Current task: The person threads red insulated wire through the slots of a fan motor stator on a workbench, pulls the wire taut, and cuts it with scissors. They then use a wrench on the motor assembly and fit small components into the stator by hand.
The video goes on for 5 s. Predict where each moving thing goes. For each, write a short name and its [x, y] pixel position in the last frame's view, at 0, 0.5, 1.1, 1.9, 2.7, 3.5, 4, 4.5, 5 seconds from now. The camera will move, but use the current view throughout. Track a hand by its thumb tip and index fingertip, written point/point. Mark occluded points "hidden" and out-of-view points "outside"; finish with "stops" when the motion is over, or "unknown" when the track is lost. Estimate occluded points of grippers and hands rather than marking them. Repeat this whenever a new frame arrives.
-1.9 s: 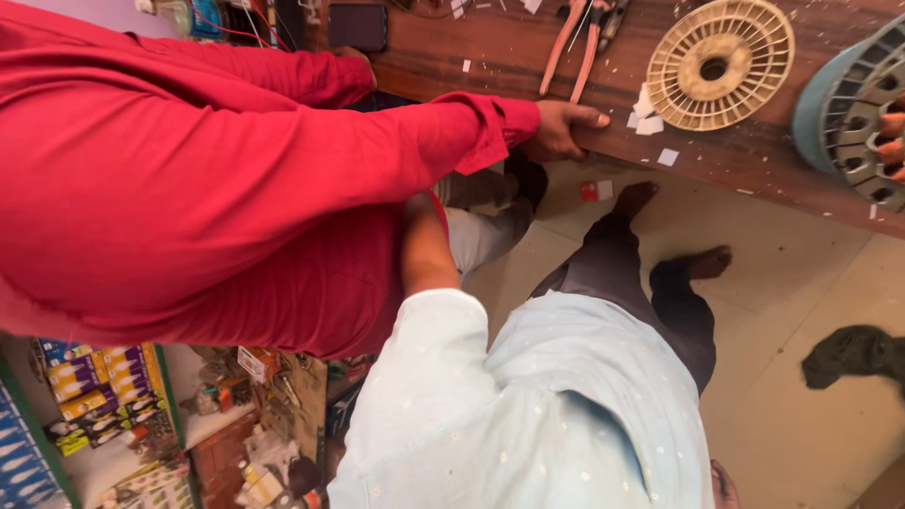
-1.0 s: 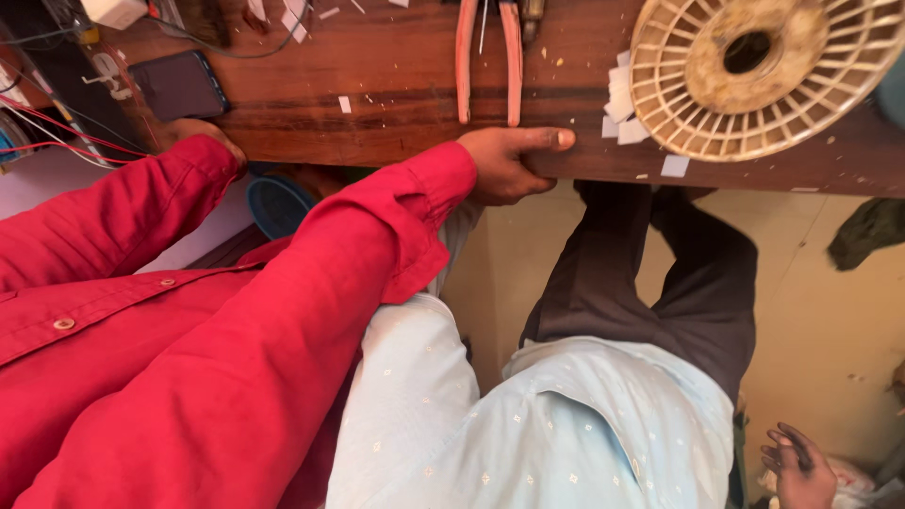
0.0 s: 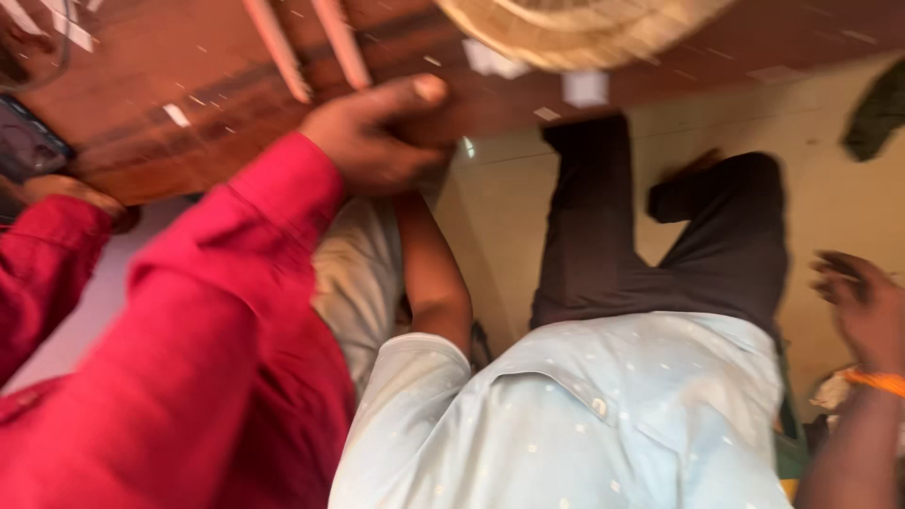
red insulated twin wire: hidden hidden [527, 48] [578, 320] [820, 378] [900, 108] outside outside outside
left hand: [411, 73]/[450, 104] [561, 175]/[562, 156] [528, 61]/[523, 18] [733, 273]/[728, 254] outside unknown
right hand: [825, 276]/[816, 267] [835, 323]/[828, 311] [682, 291]/[677, 287] [787, 280]/[737, 259] outside outside unknown

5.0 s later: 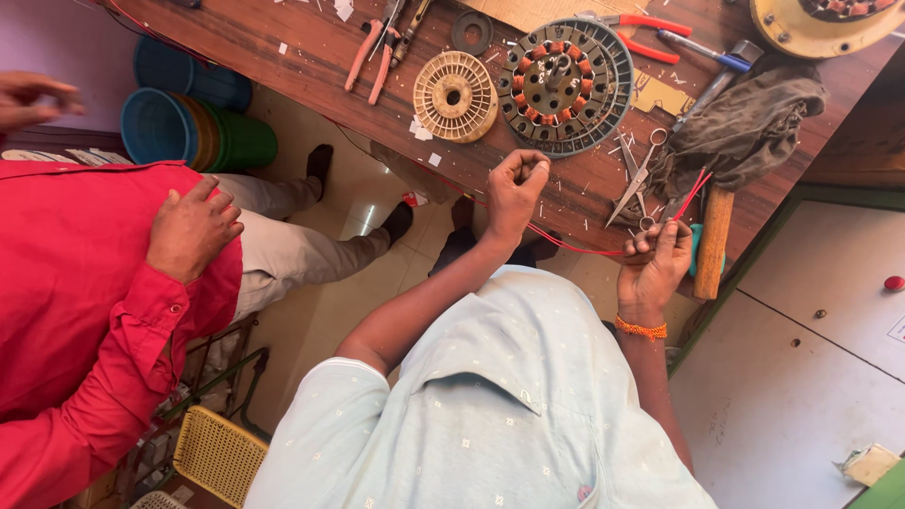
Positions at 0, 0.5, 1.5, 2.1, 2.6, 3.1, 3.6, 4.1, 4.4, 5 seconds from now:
red insulated twin wire: [554, 240] [553, 237] [587, 284] hidden hidden hidden [461, 205] [441, 229] [444, 205] [450, 206]
left hand: [545, 164]/[547, 165] [530, 182]/[533, 188] [325, 31]/[324, 31] outside outside outside [490, 255]/[508, 243] [535, 276]/[545, 269] [523, 261]/[528, 258] [442, 124]/[453, 117]
right hand: [672, 226]/[670, 226] [677, 229]/[671, 230] [694, 234]/[673, 235] unknown

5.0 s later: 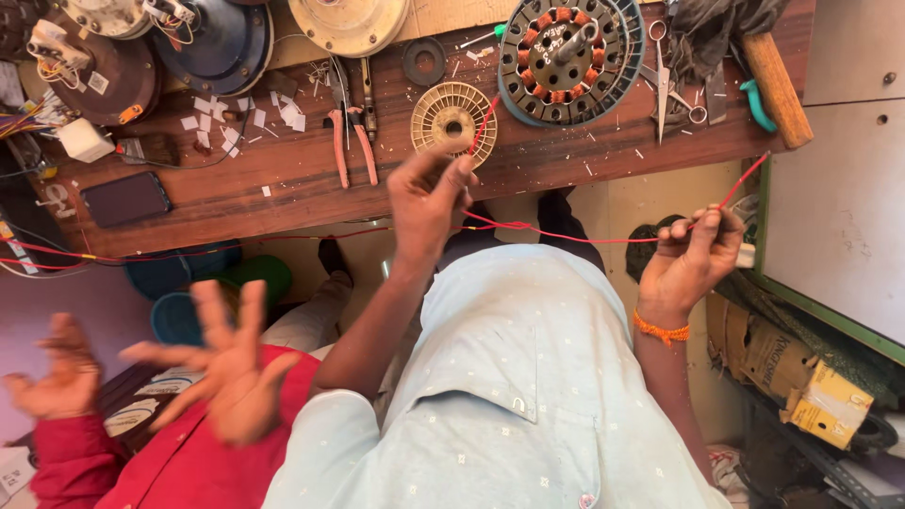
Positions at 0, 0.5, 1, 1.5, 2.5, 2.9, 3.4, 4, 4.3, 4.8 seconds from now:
red insulated twin wire: [518, 226] [536, 204] [543, 195] [543, 196] [527, 204] [527, 206] [526, 204] [548, 207] stops
left hand: [469, 161]/[472, 147] [483, 125]/[479, 111] [478, 123]/[477, 112] [484, 123]/[480, 112] stops
right hand: [713, 214]/[717, 212] [713, 152]/[714, 153] [726, 138]/[724, 139] [714, 135]/[713, 135] [629, 138]/[630, 135] [632, 136]/[634, 134] [639, 138]/[641, 134] [667, 149]/[668, 134] [677, 147]/[677, 136] [683, 144]/[683, 135]

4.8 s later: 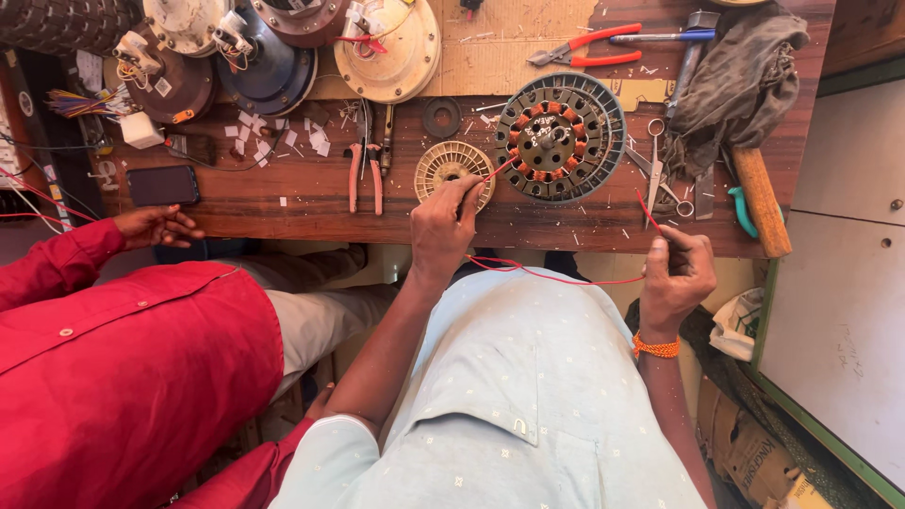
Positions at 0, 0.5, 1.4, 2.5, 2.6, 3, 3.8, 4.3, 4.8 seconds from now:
right hand: [660, 239]/[661, 231] [656, 246]/[656, 238] [622, 250]/[620, 244] [625, 254]/[623, 248] [626, 253]/[623, 246] [619, 251]/[618, 246] [618, 252]/[616, 247] [618, 259]/[616, 254] [617, 260]/[616, 258]

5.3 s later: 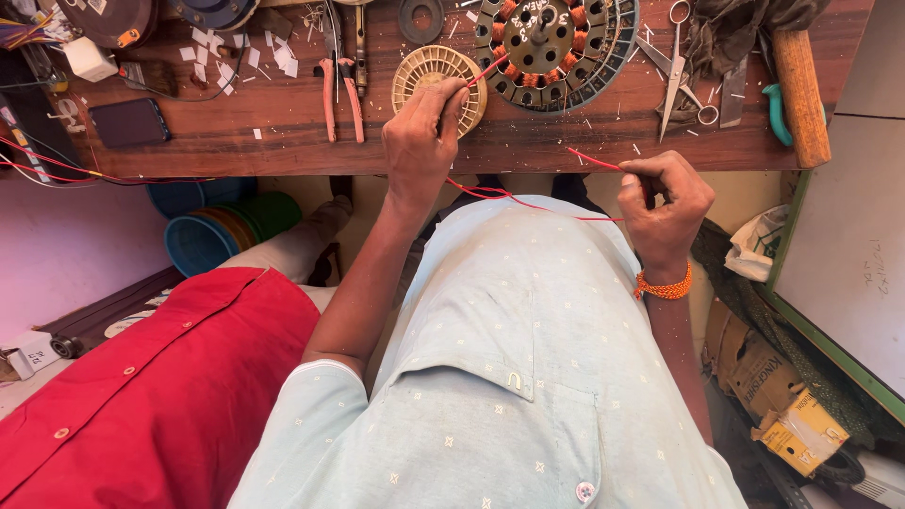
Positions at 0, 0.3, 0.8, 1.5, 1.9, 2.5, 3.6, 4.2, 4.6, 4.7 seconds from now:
right hand: [632, 174]/[629, 170] [631, 173]/[628, 168] [634, 177]/[630, 172] [677, 149]/[677, 139] [645, 111]/[649, 99] [640, 118]/[641, 109] [655, 123]/[659, 115] [646, 108]/[650, 100] stops

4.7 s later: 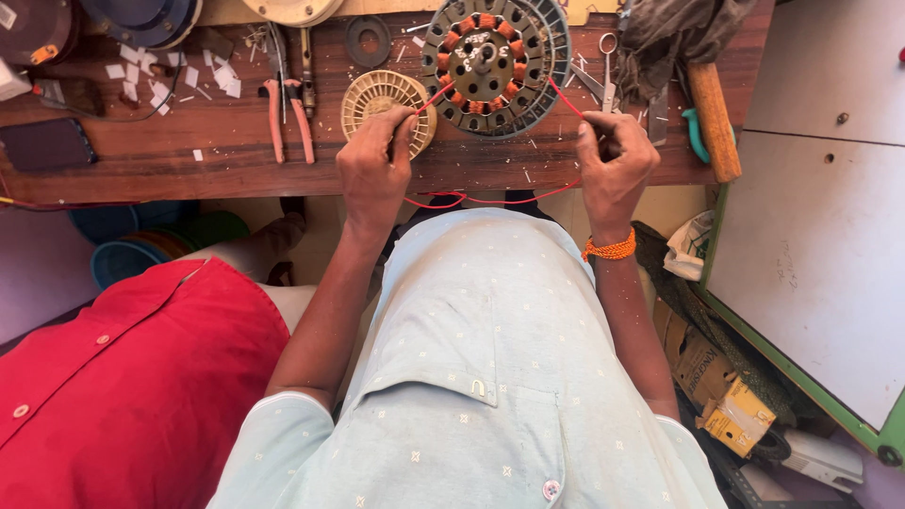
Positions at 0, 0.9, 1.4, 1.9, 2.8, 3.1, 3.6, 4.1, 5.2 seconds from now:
red insulated twin wire: [464, 198] [466, 196] [470, 197] [469, 196] [476, 197] [477, 199] [479, 203] [478, 196] [485, 197]
left hand: [411, 119]/[407, 109] [412, 115]/[408, 105] [413, 116]/[409, 106] [412, 117]/[408, 107] [410, 118]/[406, 108] [411, 119]/[407, 109] [412, 119]/[407, 109] [415, 119]/[410, 109] [427, 126]/[441, 109]
right hand: [585, 125]/[588, 117] [597, 127]/[600, 120] [592, 128]/[595, 122] [588, 125]/[591, 117] [592, 118]/[595, 113] [592, 123]/[595, 117] [594, 131]/[597, 124] [611, 130]/[613, 122] [639, 163]/[643, 154]

